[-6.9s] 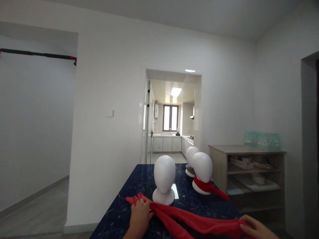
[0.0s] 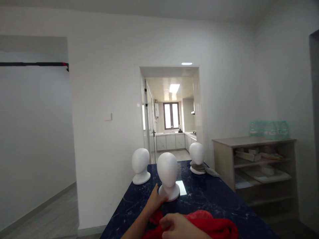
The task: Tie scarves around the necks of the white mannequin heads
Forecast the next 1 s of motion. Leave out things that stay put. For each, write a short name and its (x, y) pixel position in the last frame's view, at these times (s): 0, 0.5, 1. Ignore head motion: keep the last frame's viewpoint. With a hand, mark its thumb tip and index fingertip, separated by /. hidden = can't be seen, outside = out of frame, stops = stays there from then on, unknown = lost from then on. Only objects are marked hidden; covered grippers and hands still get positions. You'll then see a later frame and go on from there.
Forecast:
white mannequin head: (168, 174) (168, 173) (141, 174)
left hand: (169, 198)/(158, 184) (174, 188)/(165, 177) (145, 187)/(138, 179)
right hand: (165, 236)/(160, 227) (230, 194)/(227, 191) (227, 193)/(226, 191)

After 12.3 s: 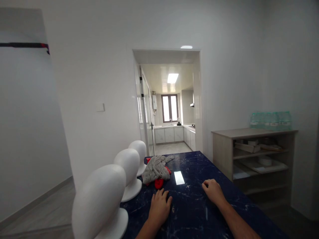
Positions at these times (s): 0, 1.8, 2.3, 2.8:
white mannequin head: (100, 203) (100, 203) (100, 203) (146, 193)

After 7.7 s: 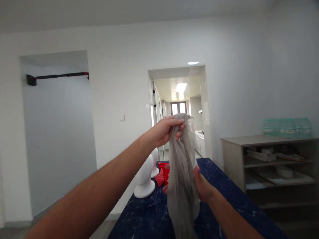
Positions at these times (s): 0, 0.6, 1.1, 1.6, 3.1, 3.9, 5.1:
gray scarf: (182, 176) (222, 162) (221, 164) (209, 189) (206, 198) (207, 201) (205, 205)
left hand: (186, 122)/(182, 123) (160, 125)/(157, 128) (165, 139)/(168, 139) (162, 158)/(164, 154) unknown
right hand: (198, 170)/(168, 176) (233, 170)/(230, 172) (220, 156)/(215, 147) (204, 172)/(204, 173) (191, 188)/(192, 189) (190, 192)/(191, 194) unknown

